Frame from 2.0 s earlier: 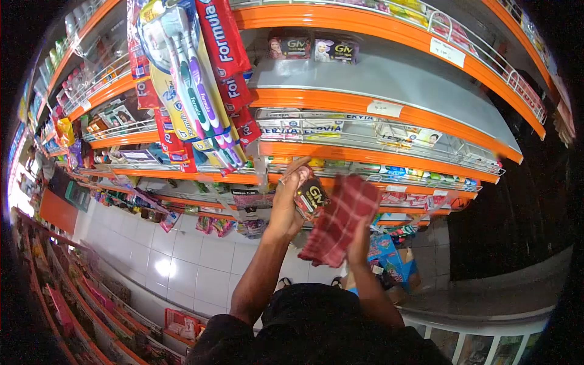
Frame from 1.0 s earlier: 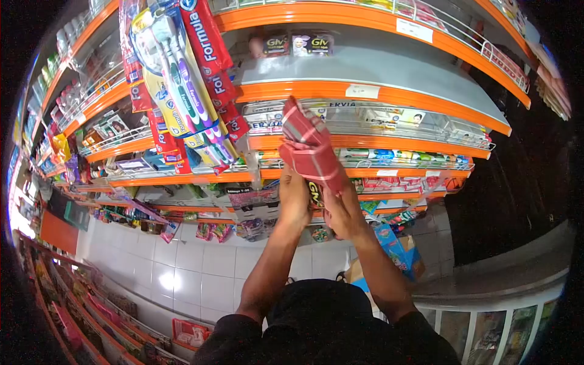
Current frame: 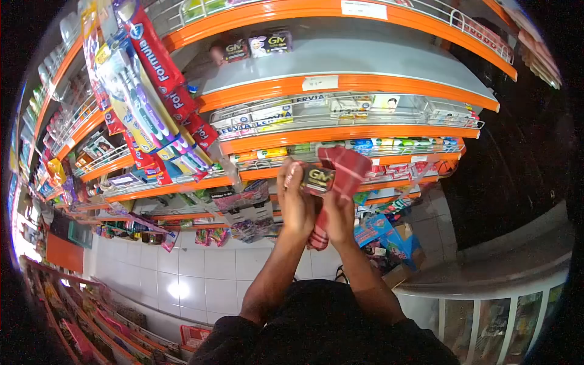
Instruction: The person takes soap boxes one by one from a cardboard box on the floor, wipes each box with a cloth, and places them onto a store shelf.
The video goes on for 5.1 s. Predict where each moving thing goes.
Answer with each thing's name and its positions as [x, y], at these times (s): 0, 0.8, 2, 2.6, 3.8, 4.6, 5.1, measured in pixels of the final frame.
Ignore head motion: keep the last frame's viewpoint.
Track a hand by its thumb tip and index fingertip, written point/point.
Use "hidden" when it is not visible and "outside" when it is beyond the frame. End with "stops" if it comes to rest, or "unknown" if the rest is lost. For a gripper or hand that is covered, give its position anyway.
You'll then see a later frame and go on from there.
red plaid cloth: [343, 175] [340, 200] [339, 191] [369, 173] [381, 209] [387, 220] [370, 277]
dark red Giv soap box: [310, 178] [301, 178] [297, 182] [340, 189] [226, 61] stops
left hand: [298, 169]/[297, 165] [303, 179]/[292, 164] [274, 170]/[299, 165] [356, 202]/[347, 178] [223, 67]/[212, 47] [231, 63]/[221, 49] [369, 224]/[372, 215]
right hand: [328, 192]/[324, 182] [365, 181]/[346, 176] [356, 183]/[339, 180] [362, 184]/[367, 179] [387, 201]/[390, 195] [397, 207]/[397, 208] [382, 278]/[376, 272]

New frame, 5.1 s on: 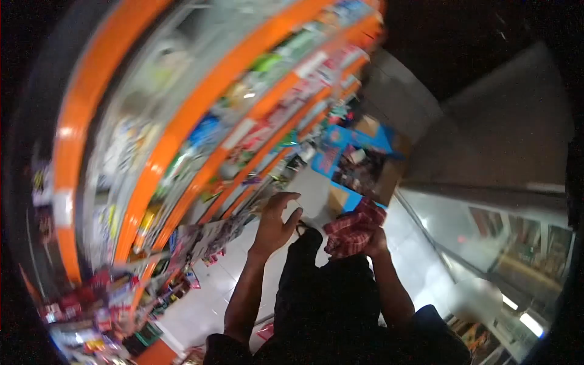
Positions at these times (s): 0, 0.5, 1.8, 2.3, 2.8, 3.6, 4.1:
red plaid cloth: [353, 229] [356, 232] [248, 192] [149, 323] [207, 279] [182, 274] [159, 264]
dark red Giv soap box: hidden [350, 157] [251, 228] [193, 266] [143, 297] [139, 299] [155, 296]
left hand: [296, 210]/[292, 196] [349, 170]/[350, 167] [211, 226]/[233, 197] [148, 301]/[143, 275] [123, 310]/[117, 286] [130, 319]/[118, 299] [166, 305]/[145, 303]
right hand: [367, 223]/[357, 218] [367, 236]/[358, 233] [245, 238]/[238, 216] [170, 333]/[137, 312] [199, 265]/[192, 248] [177, 263]/[169, 242] [170, 289]/[166, 273]

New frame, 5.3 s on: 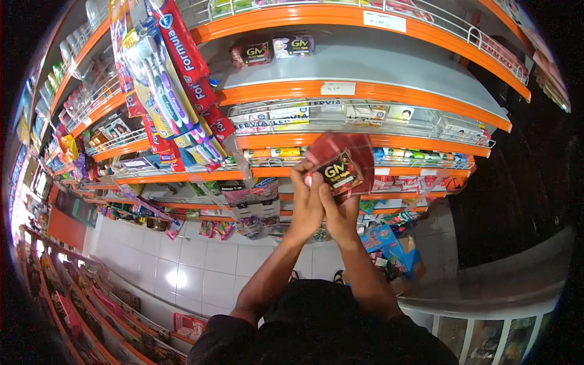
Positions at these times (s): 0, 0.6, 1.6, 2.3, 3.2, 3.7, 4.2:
red plaid cloth: [349, 155] [341, 184] [356, 222] [360, 229] [370, 292] [328, 325] [371, 297]
dark red Giv soap box: [335, 175] [322, 168] [251, 61] [250, 56] hidden hidden hidden
left hand: [314, 173]/[314, 166] [319, 180]/[305, 165] [238, 63]/[235, 46] [272, 60]/[233, 47] [374, 264]/[377, 261] [377, 278]/[377, 273] [389, 256]/[387, 253]
right hand: [323, 188]/[335, 163] [327, 185]/[329, 176] [368, 208]/[365, 202] [374, 216]/[371, 211] [375, 299]/[371, 295] [326, 330]/[326, 330] [368, 300]/[366, 299]

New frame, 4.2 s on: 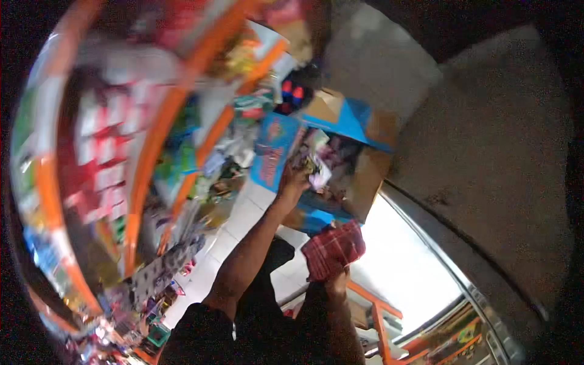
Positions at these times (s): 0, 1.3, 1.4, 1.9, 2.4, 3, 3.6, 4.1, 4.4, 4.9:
red plaid cloth: [333, 249] hidden hidden outside hidden outside hidden outside hidden hidden
purple Giv soap box: [316, 170] hidden hidden hidden hidden hidden hidden outside hidden outside

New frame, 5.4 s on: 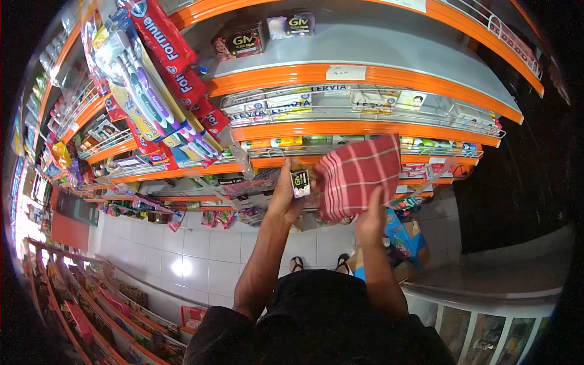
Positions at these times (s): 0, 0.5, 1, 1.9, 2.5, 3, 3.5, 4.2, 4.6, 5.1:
red plaid cloth: [358, 177] [318, 206] [358, 174] [349, 180] [336, 220] [361, 213] [377, 232] [382, 244] [394, 283] [367, 294]
purple Giv soap box: [300, 183] [285, 182] [317, 187] [311, 182] [319, 186] [314, 78] [291, 33] stops
left hand: [288, 161]/[304, 166] [283, 165]/[295, 165] [310, 170]/[321, 163] [299, 171]/[307, 159] [319, 178]/[313, 162] [313, 104]/[314, 56] [288, 37]/[299, 18] [298, 38]/[296, 19] [389, 210]/[393, 204] [375, 251]/[377, 249]
right hand: [359, 201]/[369, 181] [330, 215]/[328, 199] [362, 184]/[346, 175] [338, 206]/[339, 188] [333, 201]/[335, 185] [376, 196]/[376, 186] [400, 215]/[393, 212] [405, 233]/[401, 225] [407, 283]/[407, 277] [370, 300]/[370, 297]

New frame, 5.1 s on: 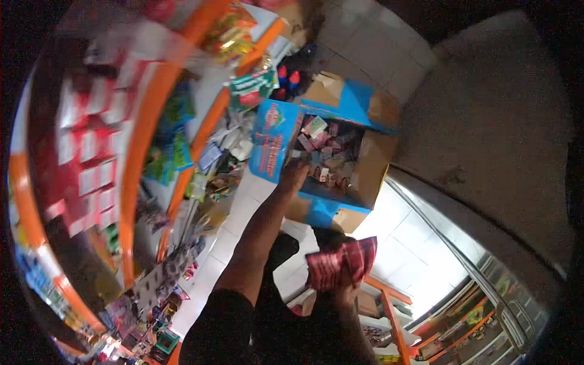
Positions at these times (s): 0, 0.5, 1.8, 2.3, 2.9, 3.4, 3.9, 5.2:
red plaid cloth: [340, 265] [344, 267] hidden hidden hidden hidden outside hidden
right hand: [348, 275]/[348, 262] [345, 286]/[342, 274] unknown

